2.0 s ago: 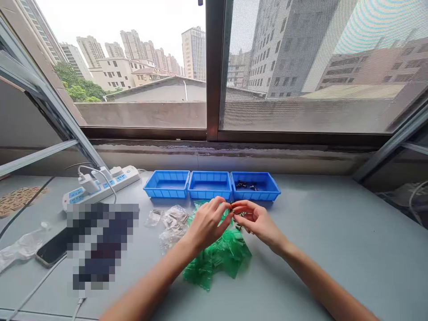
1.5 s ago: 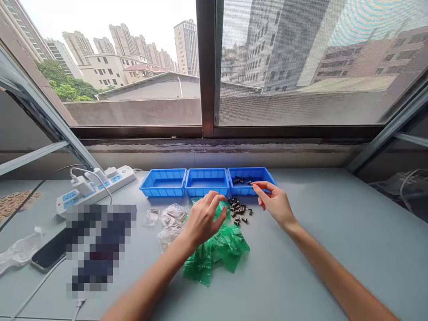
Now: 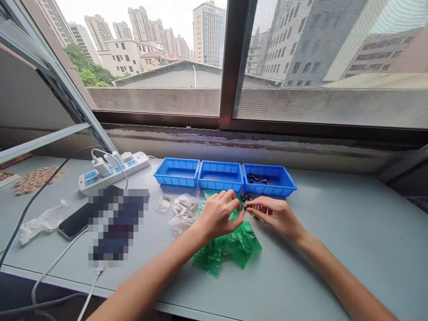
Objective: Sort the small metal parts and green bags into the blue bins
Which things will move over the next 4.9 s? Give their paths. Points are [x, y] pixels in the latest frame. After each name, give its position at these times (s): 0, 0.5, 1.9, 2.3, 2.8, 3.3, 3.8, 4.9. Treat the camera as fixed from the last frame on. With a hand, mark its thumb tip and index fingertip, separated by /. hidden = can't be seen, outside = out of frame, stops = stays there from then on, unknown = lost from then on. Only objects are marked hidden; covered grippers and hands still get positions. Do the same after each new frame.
small dark metal part: [245, 208] [246, 210] [245, 202] [244, 201] [244, 201] [246, 198] [264, 187] hidden
left hand: [242, 211]/[237, 211] [244, 208]/[240, 210] [244, 206]/[242, 202] [244, 205]/[243, 202] [244, 204]/[242, 201] [243, 206]/[240, 201] [238, 202]/[238, 202] [237, 205]/[237, 206]
right hand: [248, 209]/[244, 208] [246, 213]/[243, 210] [246, 204]/[239, 201] [246, 204]/[236, 201] [246, 204]/[240, 201] [248, 201]/[245, 199] [263, 188]/[261, 185] [258, 210]/[255, 208]

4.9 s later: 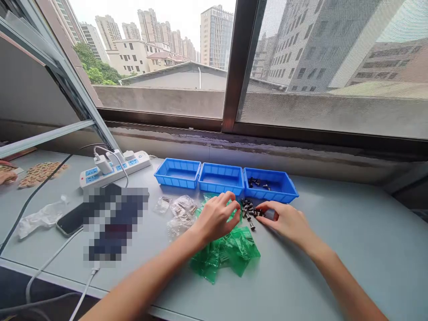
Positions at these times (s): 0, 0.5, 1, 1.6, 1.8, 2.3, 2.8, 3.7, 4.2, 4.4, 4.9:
small dark metal part: [257, 213] [253, 209] [247, 208] [245, 211] [245, 212] [248, 211] [245, 215] [244, 208] [246, 205] [245, 201] [270, 190]
left hand: [237, 210]/[237, 211] [239, 209]/[239, 209] [247, 213]/[243, 208] [246, 215]/[241, 208] [247, 218]/[241, 211] [251, 225]/[244, 212] [254, 225]/[244, 216] [246, 213]/[240, 208] [241, 209]/[243, 205] [241, 210]/[241, 205] [234, 204]/[233, 204]
right hand: [259, 216]/[255, 213] [251, 213]/[250, 206] [248, 212]/[243, 205] [244, 215]/[240, 209] [245, 213]/[242, 211] [248, 211]/[245, 212] [244, 213]/[241, 208] [247, 208]/[248, 194] [246, 209]/[245, 199] [249, 204]/[242, 199] [271, 190]/[266, 191]

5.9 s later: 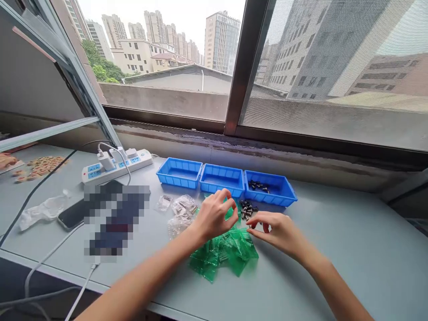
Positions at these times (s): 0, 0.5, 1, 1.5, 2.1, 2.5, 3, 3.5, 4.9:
small dark metal part: [249, 226] [250, 225] [247, 223] [250, 212] [248, 208] [248, 209] [244, 209] [263, 197] hidden
left hand: [234, 208]/[233, 210] [236, 209]/[234, 211] [245, 227]/[241, 222] [249, 224]/[246, 215] [247, 216]/[244, 212] [246, 213]/[245, 209] [246, 215]/[242, 211] [240, 211]/[239, 212] [240, 214]/[242, 208]
right hand: [249, 229]/[247, 230] [253, 226]/[251, 230] [250, 227]/[248, 229] [249, 213]/[251, 213] [248, 212]/[247, 211] [250, 210]/[243, 205] [245, 212]/[242, 209] [265, 196]/[260, 197] [266, 216]/[261, 216]

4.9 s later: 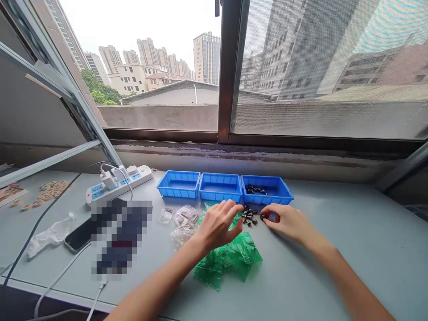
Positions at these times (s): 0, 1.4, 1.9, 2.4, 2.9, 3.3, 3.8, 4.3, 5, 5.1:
small dark metal part: [263, 216] [244, 211] [245, 211] [244, 211] [249, 205] [256, 200] [268, 192] hidden hidden hidden
left hand: [239, 218]/[241, 212] [243, 215]/[244, 212] [244, 215]/[244, 210] [245, 216]/[240, 211] [242, 213]/[241, 207] [240, 213]/[237, 218] [240, 213]/[232, 216] [240, 212]/[234, 213] [245, 222]/[234, 219] [243, 218]/[236, 217]
right hand: [266, 218]/[261, 219] [246, 216]/[243, 210] [247, 212]/[238, 213] [245, 212]/[240, 212] [251, 205]/[247, 207] [257, 200]/[252, 201] [267, 192]/[266, 193] [250, 226]/[245, 211] [256, 218]/[254, 212] [258, 218]/[254, 215]

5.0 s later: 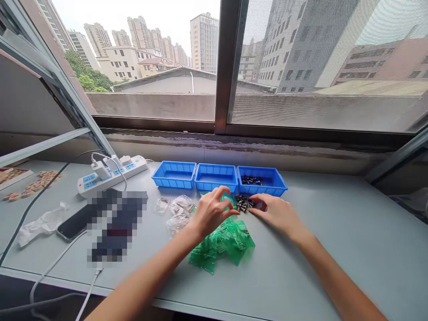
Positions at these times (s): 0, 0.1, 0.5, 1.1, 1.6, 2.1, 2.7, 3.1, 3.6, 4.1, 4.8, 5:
small dark metal part: [251, 204] [251, 204] [249, 205] [248, 208] [241, 204] [241, 202] [251, 193] [263, 183] hidden hidden hidden hidden
small dark metal part: hidden hidden hidden hidden hidden hidden [251, 204] [251, 204] [251, 204] [252, 205] [248, 197] [243, 200]
left hand: [239, 211]/[228, 208] [237, 207]/[230, 206] [237, 205]/[233, 207] [245, 219]/[235, 214] [243, 211]/[235, 211] [238, 205]/[239, 204] [236, 205]/[231, 209] [234, 203]/[233, 206] [237, 208]/[228, 209] [239, 208]/[232, 210] [234, 209]/[232, 210] [233, 207]/[234, 210]
right hand: [250, 208]/[248, 202] [251, 208]/[248, 204] [250, 207]/[248, 209] [251, 211]/[247, 208] [241, 207]/[241, 201] [241, 205]/[238, 203] [251, 190]/[247, 195] [262, 184]/[261, 183] [258, 192]/[258, 193] [255, 206]/[251, 208] [249, 202]/[247, 196] [243, 203]/[243, 197]

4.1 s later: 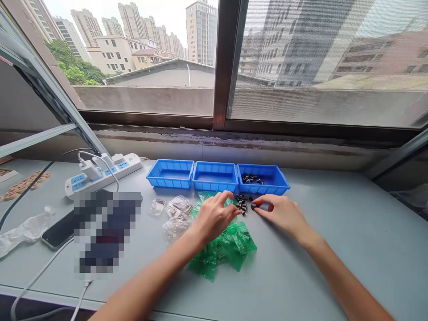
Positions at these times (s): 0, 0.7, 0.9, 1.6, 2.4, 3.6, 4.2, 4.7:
small dark metal part: [253, 206] [250, 199] [244, 202] [239, 206] [242, 199] [264, 179] hidden hidden
left hand: [240, 210]/[232, 212] [234, 210]/[232, 212] [233, 209]/[234, 211] [241, 214]/[231, 211] [236, 203]/[238, 199] [238, 204]/[234, 207] stops
right hand: [256, 207]/[252, 208] [250, 203]/[247, 196] [244, 204]/[243, 197] [240, 208]/[240, 200] [243, 201]/[235, 200] [266, 185]/[263, 178] [243, 220]/[239, 200] [245, 211]/[242, 205]

